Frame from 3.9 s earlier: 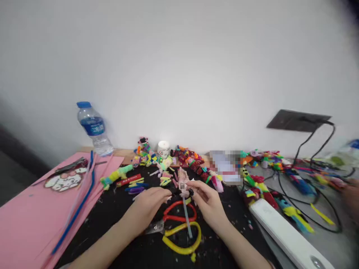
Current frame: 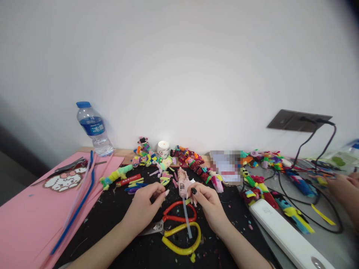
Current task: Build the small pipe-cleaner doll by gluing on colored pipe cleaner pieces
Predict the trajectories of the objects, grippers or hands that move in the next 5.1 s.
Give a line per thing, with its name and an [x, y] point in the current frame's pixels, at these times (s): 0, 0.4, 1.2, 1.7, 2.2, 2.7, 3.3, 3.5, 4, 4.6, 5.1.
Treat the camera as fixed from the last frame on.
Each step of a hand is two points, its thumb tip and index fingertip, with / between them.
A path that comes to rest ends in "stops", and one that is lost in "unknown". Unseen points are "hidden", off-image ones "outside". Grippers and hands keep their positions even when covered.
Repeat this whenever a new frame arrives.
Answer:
short black pipe cleaner piece: [178, 194] [177, 193] [178, 205] [185, 195] [184, 196] [179, 199] [179, 204] [179, 201] [155, 180] hidden hidden
left hand: [166, 191]/[164, 198] [168, 196]/[168, 200] [173, 208]/[173, 211] [164, 191]/[163, 196] [167, 192]/[155, 204] [169, 197]/[165, 206] [174, 206]/[178, 212] [172, 203]/[174, 208] [150, 181]/[151, 183] [130, 182]/[142, 175] [156, 185]/[155, 189]
right hand: [194, 188]/[197, 206] [188, 196]/[187, 195] [184, 201]/[180, 205] [192, 192]/[190, 198] [191, 192]/[189, 199] [190, 193]/[188, 199] [184, 199]/[183, 205] [190, 191]/[187, 198] [192, 189]/[193, 199] [192, 189]/[193, 200] [194, 190]/[193, 196]

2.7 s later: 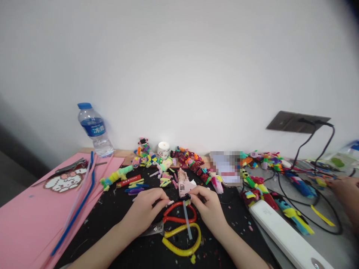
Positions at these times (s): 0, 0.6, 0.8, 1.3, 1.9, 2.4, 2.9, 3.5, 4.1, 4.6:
pink hot glue gun: [185, 187] [185, 187] [185, 187] [185, 187] [185, 187] [185, 187] [186, 187] [187, 188] [198, 185] [193, 189]
short black pipe cleaner piece: [179, 200] [179, 205] [179, 202] [155, 181] hidden hidden hidden hidden [177, 194] [179, 197]
left hand: [169, 198]/[165, 207] [174, 207]/[178, 213] [172, 204]/[174, 209] [150, 182]/[152, 184] [131, 183]/[142, 176] [156, 186]/[155, 190] [158, 192]/[164, 190] [157, 189]/[163, 190] [170, 197]/[175, 196] [172, 199]/[179, 199]
right hand: [190, 194]/[188, 200] [184, 200]/[183, 206] [190, 192]/[187, 199] [192, 190]/[193, 200] [192, 190]/[193, 201] [194, 191]/[193, 197] [200, 195]/[193, 181] [197, 196]/[192, 181] [193, 190]/[191, 185] [188, 194]/[186, 190]

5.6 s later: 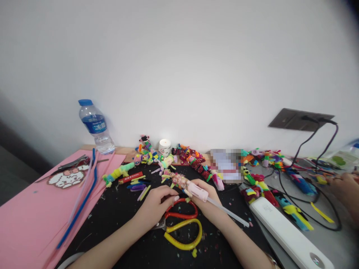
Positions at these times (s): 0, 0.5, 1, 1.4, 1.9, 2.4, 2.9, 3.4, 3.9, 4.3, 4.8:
left hand: [177, 197]/[181, 198] [176, 195]/[179, 199] [176, 196]/[179, 200] [177, 197]/[179, 200] [177, 194]/[179, 200] [179, 197]/[181, 199] [179, 199]/[181, 202] [179, 195]/[178, 201] [177, 195]/[178, 202] [178, 199]/[174, 209] [179, 204]/[176, 212]

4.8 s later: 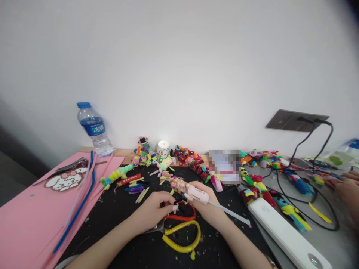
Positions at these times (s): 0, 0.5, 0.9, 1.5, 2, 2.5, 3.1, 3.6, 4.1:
pink hot glue gun: [193, 191] [194, 190] [194, 190] [194, 189] [194, 188] [195, 188] [201, 180] [191, 187] [191, 187]
short black pipe cleaner piece: [179, 202] [179, 196] [178, 197] [179, 199] [179, 197] [179, 197] [169, 183] [166, 179] [166, 179]
left hand: [177, 206]/[174, 214] [175, 200]/[172, 208] [174, 202]/[173, 213] [176, 203]/[176, 214] [175, 203]/[176, 210] [174, 202]/[176, 208] [165, 189]/[165, 194] [162, 186]/[164, 191] [161, 185]/[165, 189]
right hand: [185, 197]/[185, 193] [185, 194]/[186, 192] [186, 195]/[185, 191] [187, 196]/[186, 192] [187, 195]/[188, 194] [188, 195]/[188, 193] [193, 186]/[191, 180] [187, 195]/[186, 193] [187, 196]/[184, 191]

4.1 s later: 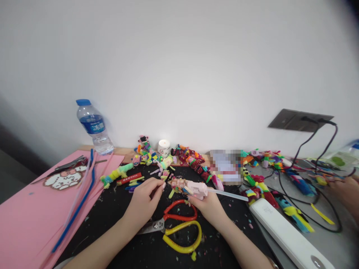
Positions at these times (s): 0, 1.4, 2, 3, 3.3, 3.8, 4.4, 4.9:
pink hot glue gun: [192, 187] [195, 185] [198, 182] [192, 188] [194, 186] [195, 185] [196, 183] [197, 183]
right hand: [188, 196]/[185, 191] [190, 191]/[187, 187] [193, 188]/[189, 182] [189, 196]/[188, 196] [189, 194]/[188, 193] [190, 192]/[187, 188] stops

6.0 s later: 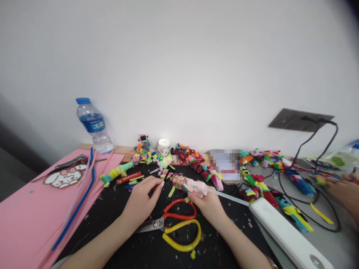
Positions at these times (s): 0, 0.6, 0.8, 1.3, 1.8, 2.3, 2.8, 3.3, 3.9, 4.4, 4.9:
pink hot glue gun: [192, 185] [192, 186] [191, 187] [197, 182] [190, 181] [189, 183] [187, 179] stops
short black pipe cleaner piece: [167, 176] [167, 177] [167, 178] [166, 176] [166, 177] [167, 178] [178, 194] [178, 196] [178, 198] stops
left hand: [161, 184]/[165, 186] [162, 184]/[166, 186] [162, 184]/[166, 186] [161, 183]/[164, 185] [161, 184]/[164, 187] [162, 185]/[165, 188] [172, 198]/[173, 204] [172, 198]/[173, 205] [172, 199]/[173, 205] [171, 201]/[177, 200] [173, 203]/[176, 201]
right hand: [189, 193]/[189, 194] [189, 193]/[190, 196] [188, 195]/[190, 197] [193, 188]/[191, 187] [196, 189]/[194, 174] [200, 193]/[194, 178] [185, 200]/[179, 184] [186, 199]/[180, 192] [186, 200]/[180, 197] [186, 199]/[181, 197] [184, 200]/[179, 200]

